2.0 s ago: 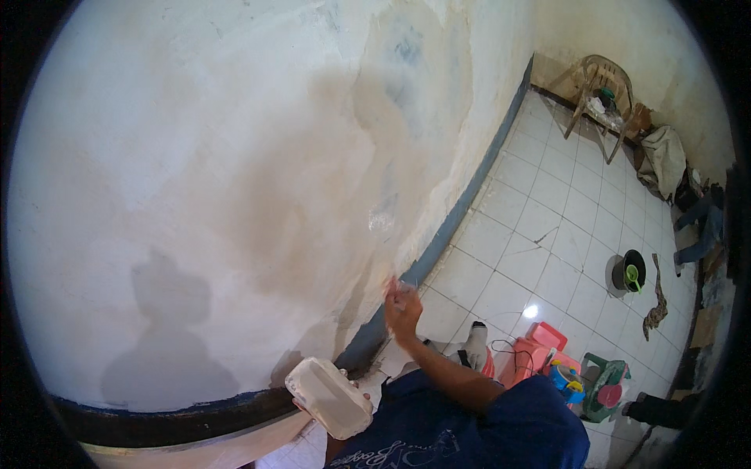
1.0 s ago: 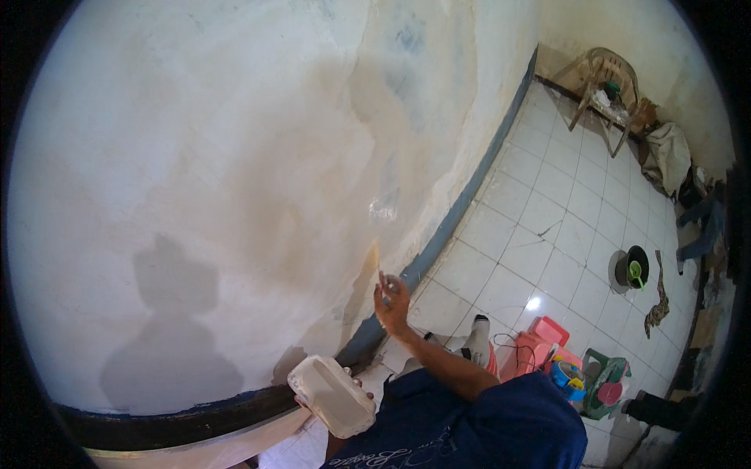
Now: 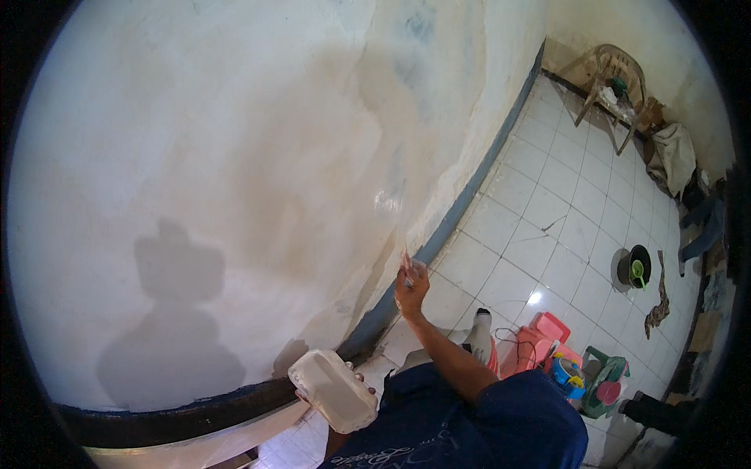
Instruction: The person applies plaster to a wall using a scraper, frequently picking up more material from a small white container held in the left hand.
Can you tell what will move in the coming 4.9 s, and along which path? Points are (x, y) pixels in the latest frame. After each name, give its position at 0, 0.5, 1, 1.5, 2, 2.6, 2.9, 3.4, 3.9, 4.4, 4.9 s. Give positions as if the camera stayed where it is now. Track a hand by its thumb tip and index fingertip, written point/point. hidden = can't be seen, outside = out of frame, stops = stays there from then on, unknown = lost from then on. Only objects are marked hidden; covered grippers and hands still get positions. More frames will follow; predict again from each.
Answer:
red plaster scraper: (406, 258) (398, 271) (388, 307) (419, 288) (405, 246) (415, 247) (378, 287) (391, 245) (400, 260) (359, 277) (423, 268)
small white plaster container: (333, 390) (332, 390) (340, 388) (366, 402) (380, 416) (377, 428) (373, 426) (371, 422) stops
left hand: (294, 387)/(335, 363) (294, 392)/(329, 361) (297, 395)/(332, 359) (332, 412)/(362, 378) (348, 432)/(378, 394) (348, 438)/(373, 406) (342, 436)/(368, 403) (339, 433)/(367, 398) stops
right hand: (405, 268)/(403, 267) (391, 281)/(392, 274) (398, 314)/(396, 309) (428, 292)/(430, 292) (397, 255)/(402, 243) (410, 253)/(411, 255) (383, 290)/(385, 291) (383, 258)/(384, 246) (395, 273)/(398, 259) (353, 290)/(355, 281) (432, 259)/(426, 265)

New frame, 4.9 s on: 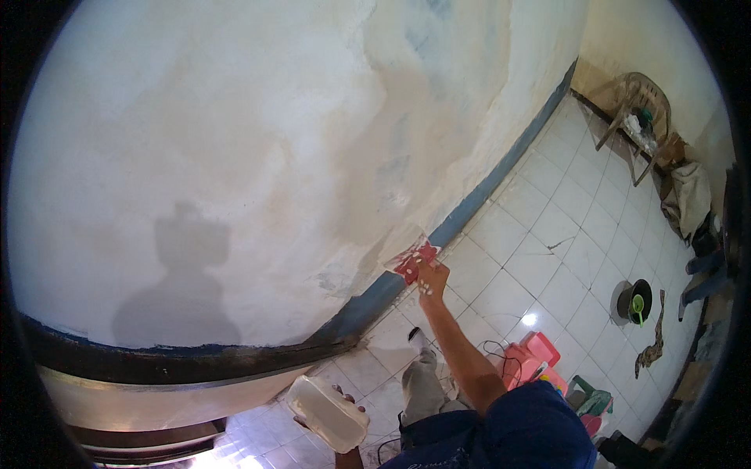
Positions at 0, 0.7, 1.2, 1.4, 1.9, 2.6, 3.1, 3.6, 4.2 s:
red plaster scraper: (412, 258) (399, 229) (379, 189) (375, 175) (445, 228) (451, 226) (436, 187) (374, 230) (444, 220)
small white plaster container: (327, 413) (328, 411) (325, 412) (323, 413) (321, 410) (309, 376) (314, 376) (300, 403) (297, 410)
right hand: (423, 250)/(416, 256) (400, 217)/(401, 224) (382, 177)/(382, 184) (375, 159)/(374, 169) (458, 223)/(454, 227) (457, 228)/(454, 216) (433, 200)/(438, 182) (360, 259)/(367, 231) (440, 226)/(445, 207)

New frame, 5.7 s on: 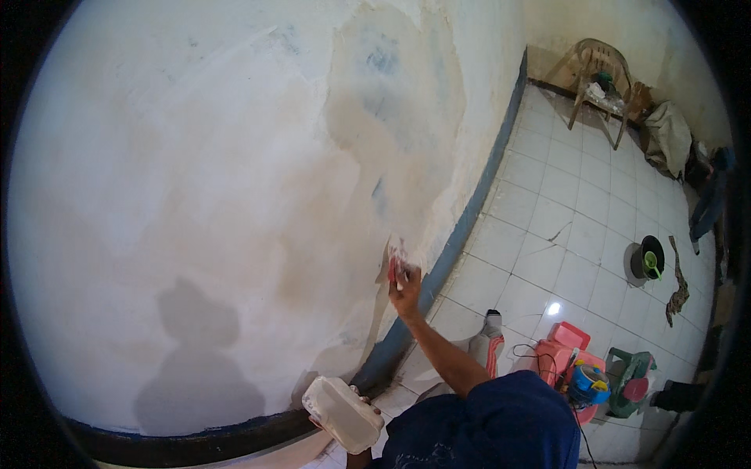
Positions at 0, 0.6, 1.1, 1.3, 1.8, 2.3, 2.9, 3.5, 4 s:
red plaster scraper: (397, 261) (410, 257) (392, 307) (393, 286) (394, 325) (379, 311) (383, 294) (422, 314) (425, 279)
right hand: (396, 276)/(395, 266) (412, 278)/(411, 261) (396, 323)/(391, 311) (393, 305)/(392, 289) (391, 338)/(393, 325) (384, 328)/(380, 316) (379, 309)/(379, 296) (430, 317)/(430, 316) (432, 284)/(431, 283)

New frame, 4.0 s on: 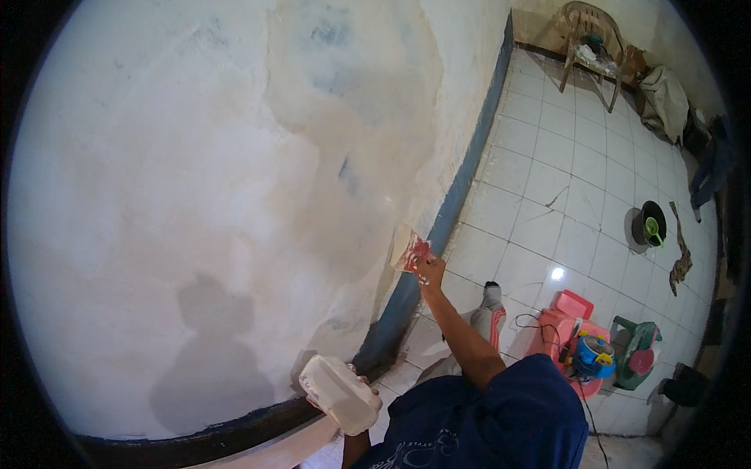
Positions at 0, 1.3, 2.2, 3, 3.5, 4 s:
red plaster scraper: (411, 251) (384, 263) (412, 163) (360, 190) (348, 227) (380, 204)
right hand: (419, 256)/(418, 254) (384, 275)/(382, 265) (416, 177)/(415, 158) (365, 209)/(359, 193) (351, 256)/(343, 237) (377, 217)/(375, 208)

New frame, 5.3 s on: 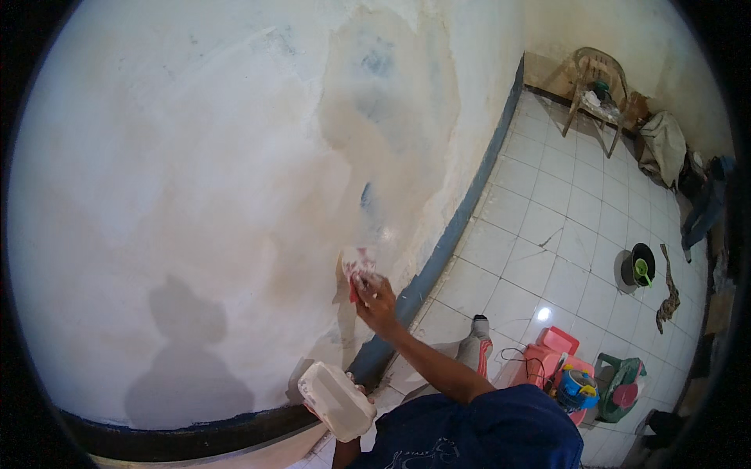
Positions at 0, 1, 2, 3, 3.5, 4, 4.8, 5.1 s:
red plaster scraper: (359, 270) (412, 326) (409, 326) (410, 284) (425, 296) (427, 293) (414, 302) (412, 303)
small white plaster container: (337, 401) (401, 346) (402, 336) (395, 323) (396, 312) (398, 312) (409, 310) (409, 310)
left hand: (303, 407)/(333, 378) (362, 347)/(385, 321) (360, 335)/(384, 311) (354, 328)/(371, 304) (355, 316)/(375, 290) (360, 315)/(379, 290) (368, 307)/(395, 283) (367, 306)/(394, 284)
right hand: (359, 296)/(355, 280) (416, 330)/(421, 324) (406, 322)/(404, 317) (426, 279)/(416, 272) (438, 286)/(429, 284) (439, 282)/(434, 284) (418, 295)/(416, 295) (414, 296)/(412, 296)

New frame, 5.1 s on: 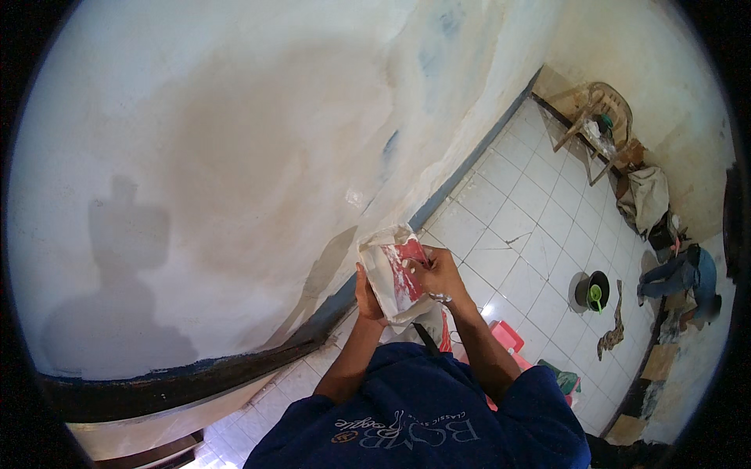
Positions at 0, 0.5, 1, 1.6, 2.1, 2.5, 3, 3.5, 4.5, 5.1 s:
red plaster scraper: (405, 269) (413, 271) (413, 267) (411, 279) (415, 273) (413, 277) (417, 277) (401, 251) (400, 190) (393, 125)
small white plaster container: (398, 276) (396, 277) (403, 275) (395, 272) (400, 272) (395, 267) (379, 275) (369, 297) (350, 325) (355, 324)
left hand: (356, 263)/(386, 245) (356, 265)/(385, 249) (365, 263)/(394, 250) (358, 262)/(389, 249) (358, 262)/(386, 248) (360, 257)/(387, 246) (342, 265)/(369, 247) (324, 289)/(345, 267) (310, 327)/(351, 299) (314, 322)/(353, 297)
right hand: (409, 263)/(406, 262) (417, 263)/(411, 264) (415, 262)/(411, 256) (418, 266)/(415, 268) (424, 261)/(417, 258) (418, 264)/(419, 267) (430, 268)/(420, 261) (415, 254)/(408, 246) (408, 186)/(408, 193) (401, 114)/(400, 125)

